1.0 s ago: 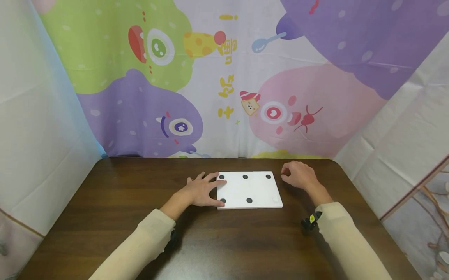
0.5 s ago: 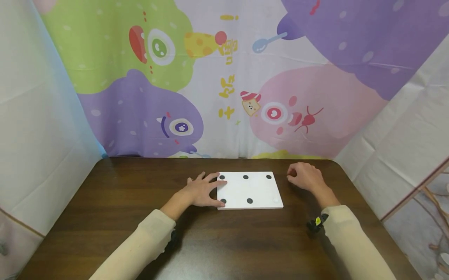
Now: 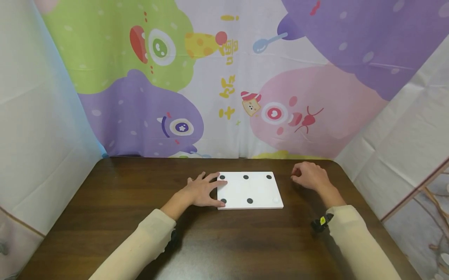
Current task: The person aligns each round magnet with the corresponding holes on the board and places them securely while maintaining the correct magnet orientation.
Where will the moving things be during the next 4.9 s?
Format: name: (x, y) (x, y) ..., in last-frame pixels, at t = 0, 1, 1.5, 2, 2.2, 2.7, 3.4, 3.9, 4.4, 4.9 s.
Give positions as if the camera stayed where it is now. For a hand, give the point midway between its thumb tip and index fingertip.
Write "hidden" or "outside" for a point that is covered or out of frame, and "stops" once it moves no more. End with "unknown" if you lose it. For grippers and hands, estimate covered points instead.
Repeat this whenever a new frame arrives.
round black magnet: hidden hidden hidden hidden hidden hidden (298, 185) (297, 183) (290, 185) (284, 185)
right hand: (287, 175) (294, 184) (294, 185) (295, 186) (294, 186) (294, 186) (293, 185) (292, 184) (286, 184) (280, 185)

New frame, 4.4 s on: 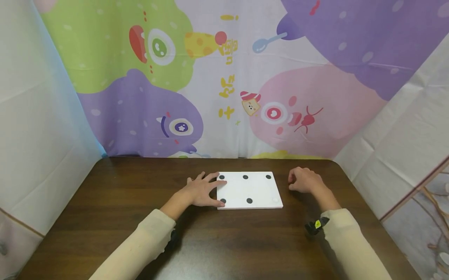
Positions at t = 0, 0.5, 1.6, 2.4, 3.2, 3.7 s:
round black magnet: (290, 184) (284, 185) (274, 189) (276, 195) stops
right hand: (285, 184) (280, 184) (268, 189) (269, 196) stops

